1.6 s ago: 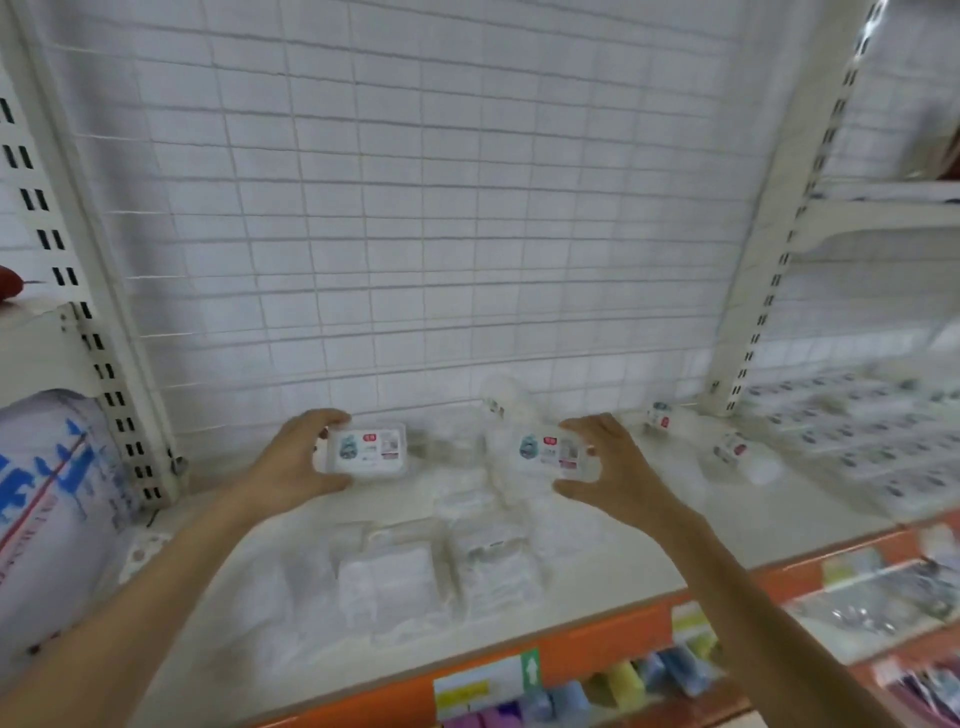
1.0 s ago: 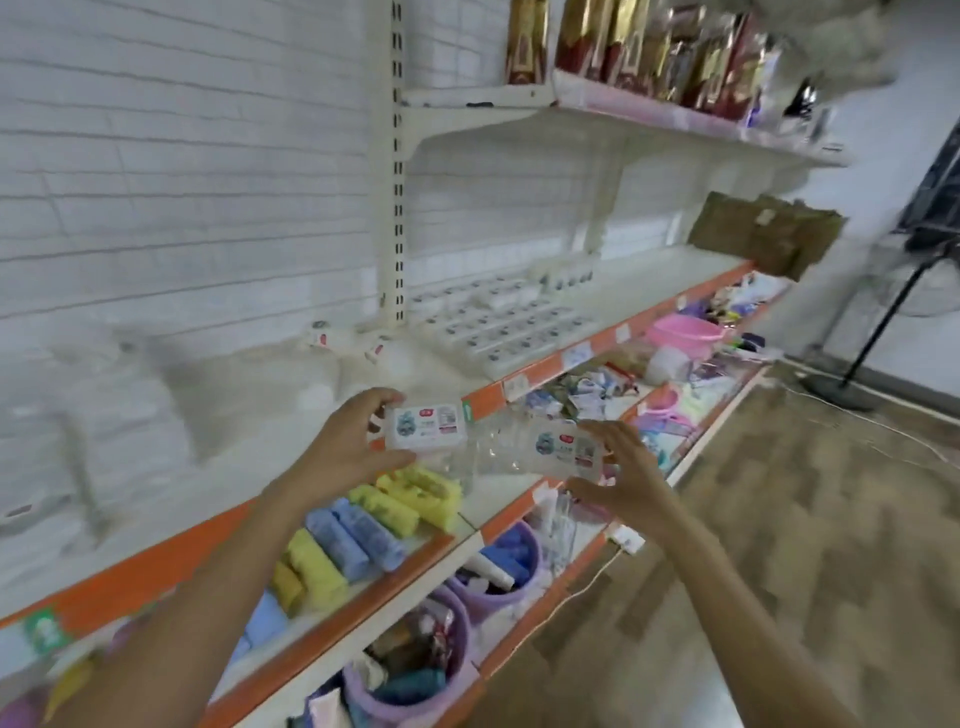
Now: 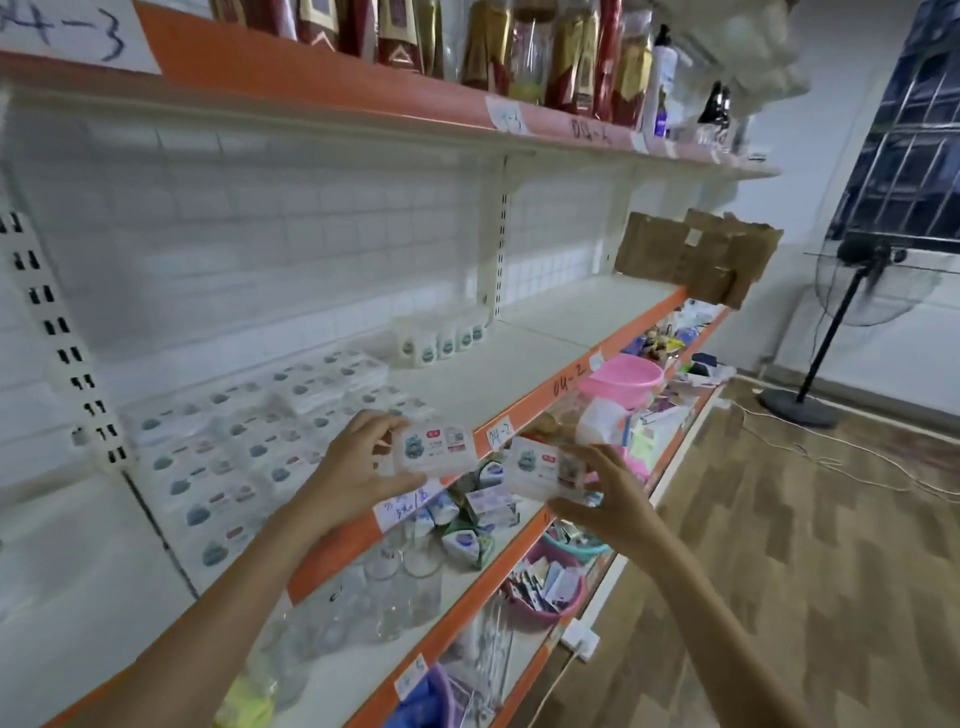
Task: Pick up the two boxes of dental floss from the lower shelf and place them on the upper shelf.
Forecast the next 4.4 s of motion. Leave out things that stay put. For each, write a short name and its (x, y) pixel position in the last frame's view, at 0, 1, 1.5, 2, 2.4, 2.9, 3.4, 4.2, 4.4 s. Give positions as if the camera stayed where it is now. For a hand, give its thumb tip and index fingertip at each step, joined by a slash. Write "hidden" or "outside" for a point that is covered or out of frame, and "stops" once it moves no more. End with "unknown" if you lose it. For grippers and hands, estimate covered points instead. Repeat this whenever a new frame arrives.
clear dental floss box: (435, 449) (172, 429) (183, 438) (183, 438) (183, 439) (181, 446) (181, 446) hidden hidden
clear dental floss box: (546, 470) (283, 389) (252, 411) (251, 409) (253, 408) (255, 414) (255, 414) hidden hidden
left hand: (433, 483)/(415, 423) (177, 459)/(115, 440) (181, 467)/(130, 444) (184, 464)/(152, 442) (186, 460)/(129, 431) (262, 508)/(247, 494) outside unknown
right hand: (550, 506)/(558, 447) (306, 403)/(277, 372) (274, 416)/(260, 393) (274, 412)/(261, 400) (276, 414)/(262, 395) (424, 428)/(396, 424) (478, 718)/(418, 706) unknown

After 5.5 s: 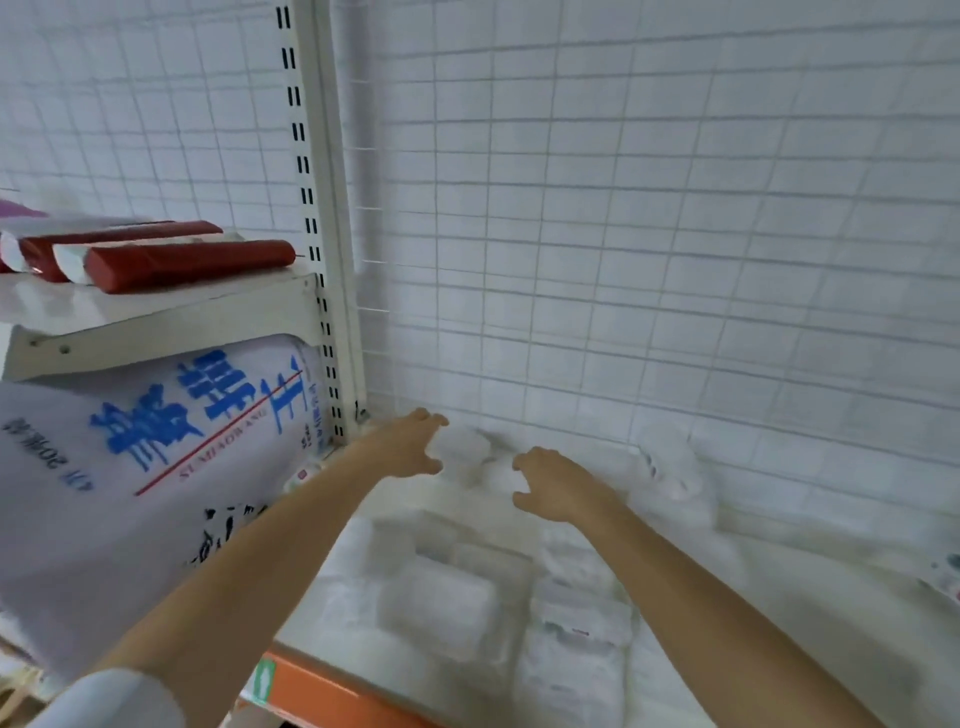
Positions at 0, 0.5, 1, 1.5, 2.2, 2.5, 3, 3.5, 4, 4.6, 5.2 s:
clear dental floss box: (458, 447) (458, 447) (437, 451) (406, 455) (430, 478) (450, 510) outside outside hidden hidden outside
clear dental floss box: (502, 474) (502, 474) (497, 489) (497, 483) (552, 510) (593, 543) outside hidden hidden hidden hidden
left hand: (443, 462)/(448, 413) (434, 462)/(451, 437) (423, 433)/(429, 437) (396, 417)/(409, 429) (423, 500)/(423, 441) (444, 531)/(453, 452) outside/(539, 628) outside unknown
right hand: (513, 493)/(519, 466) (495, 511)/(504, 468) (498, 482)/(504, 475) (528, 466)/(503, 464) (553, 552)/(564, 475) (598, 584)/(614, 499) outside unknown

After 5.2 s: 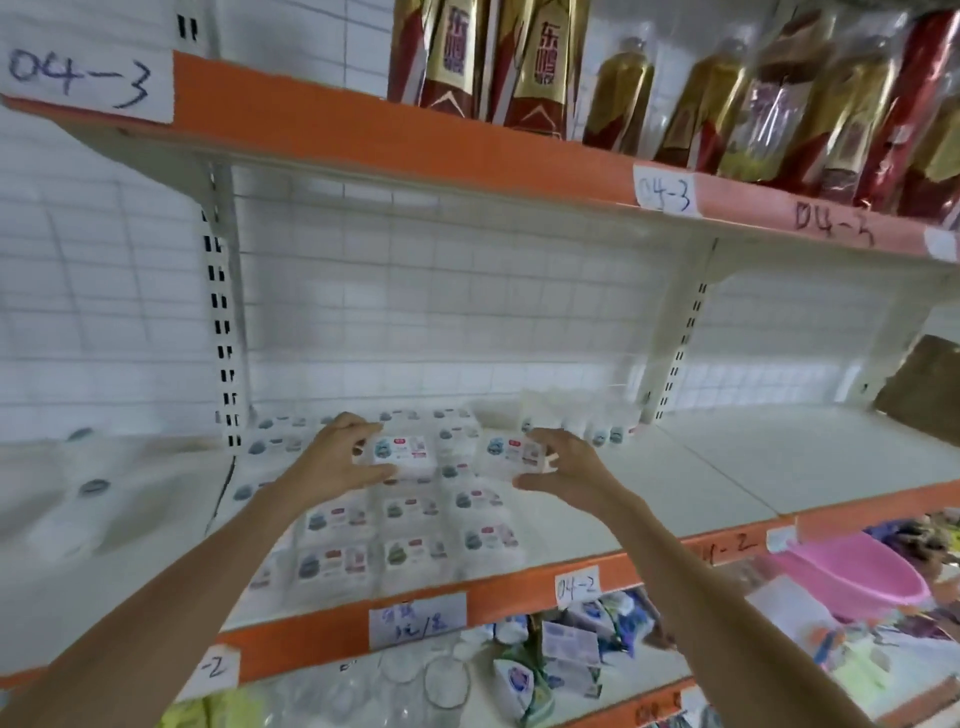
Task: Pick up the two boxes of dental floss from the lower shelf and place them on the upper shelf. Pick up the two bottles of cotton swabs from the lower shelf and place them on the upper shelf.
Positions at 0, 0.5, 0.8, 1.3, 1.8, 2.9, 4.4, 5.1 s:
clear dental floss box: (399, 452) (433, 457) (439, 456) (435, 457) (420, 459) (470, 547) hidden hidden
clear dental floss box: (511, 453) (488, 452) (491, 452) (487, 451) (480, 453) (545, 530) hidden hidden
left hand: (394, 466)/(382, 421) (403, 478)/(381, 443) (403, 476)/(387, 449) (398, 477)/(384, 449) (400, 478)/(380, 450) outside outside outside
right hand: (514, 481)/(527, 430) (480, 483)/(477, 439) (481, 485)/(479, 450) (476, 482)/(474, 445) (480, 481)/(479, 443) outside outside outside

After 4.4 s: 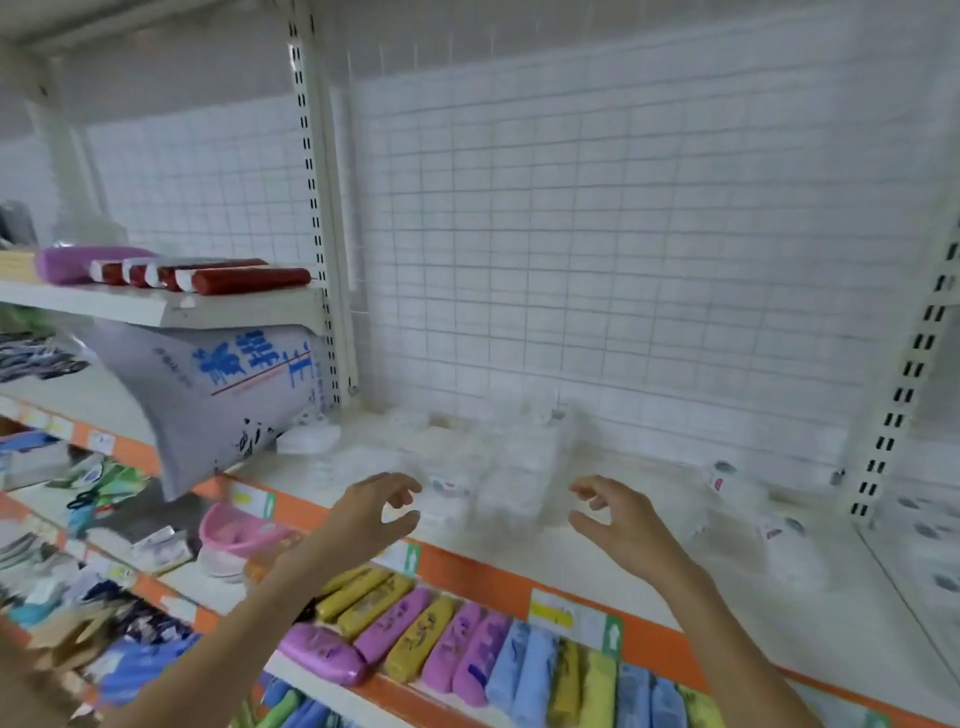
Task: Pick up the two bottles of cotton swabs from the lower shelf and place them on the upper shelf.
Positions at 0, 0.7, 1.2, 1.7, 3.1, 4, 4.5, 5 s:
clear dental floss box: hidden (518, 455) (474, 440) (465, 441) (497, 441) outside outside outside
clear dental floss box: hidden (539, 432) (530, 435) (518, 438) (605, 494) outside hidden outside
left hand: (417, 513)/(425, 492) (517, 466)/(522, 435) (463, 451)/(469, 434) (460, 412)/(449, 433) (477, 462)/(494, 416) outside outside outside
right hand: (569, 513)/(567, 487) (537, 434)/(545, 425) (528, 451)/(543, 425) (531, 430)/(539, 446) (594, 519)/(628, 471) unknown

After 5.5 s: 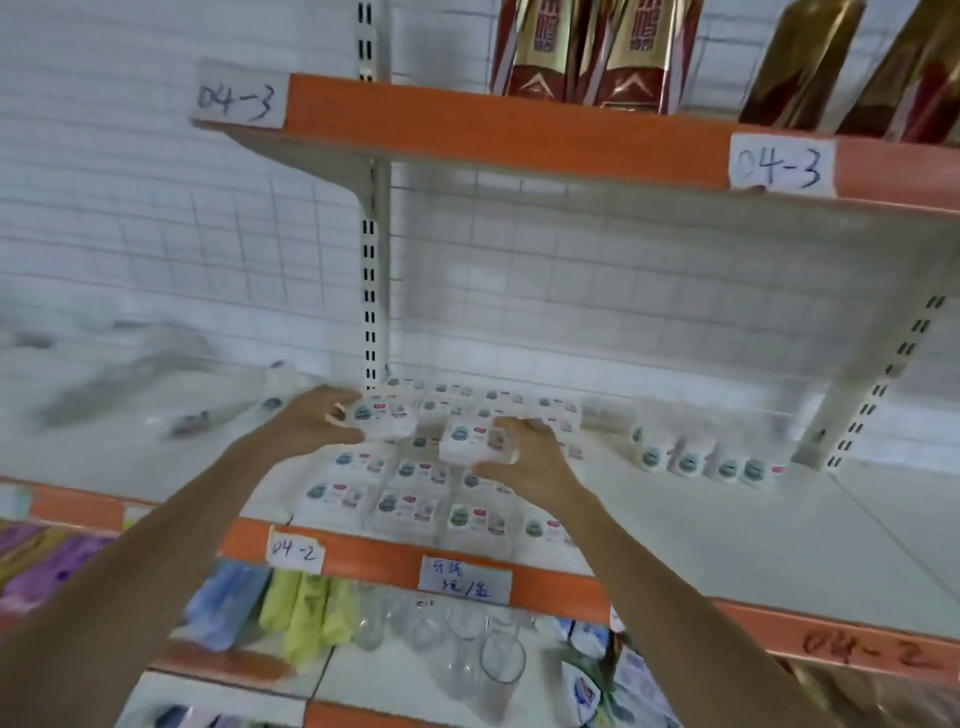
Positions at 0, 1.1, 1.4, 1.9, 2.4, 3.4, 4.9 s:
clear dental floss box: (477, 440) (433, 432) stops
round cotton swab bottle: (202, 420) (202, 420) (202, 420) (202, 420) (202, 420) (202, 420) (189, 371)
round cotton swab bottle: (281, 377) (281, 377) (281, 377) (281, 377) (281, 377) (281, 377) (226, 377)
left hand: (362, 435)/(362, 394) (370, 441)/(361, 408) (366, 436)/(352, 396) (282, 613)/(289, 580) outside outside (180, 350)/(196, 343)
right hand: (471, 466)/(493, 420) (430, 443)/(443, 417) (439, 443)/(450, 417) (527, 661)/(533, 611) outside (23, 509)/(52, 467) (223, 378)/(212, 350)

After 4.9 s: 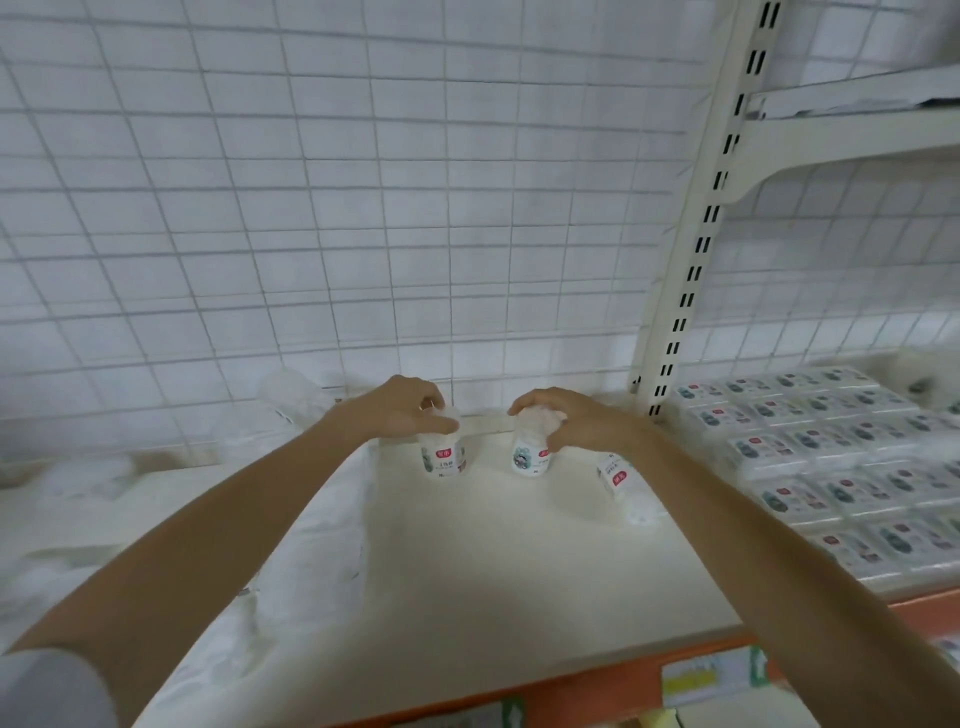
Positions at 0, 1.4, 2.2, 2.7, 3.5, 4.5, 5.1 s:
round cotton swab bottle: (439, 446) outside outside outside outside outside outside
round cotton swab bottle: (533, 443) outside outside outside outside outside outside
left hand: (456, 423)/(444, 408) outside outside outside outside outside outside
right hand: (547, 447)/(509, 414) outside outside outside outside outside outside

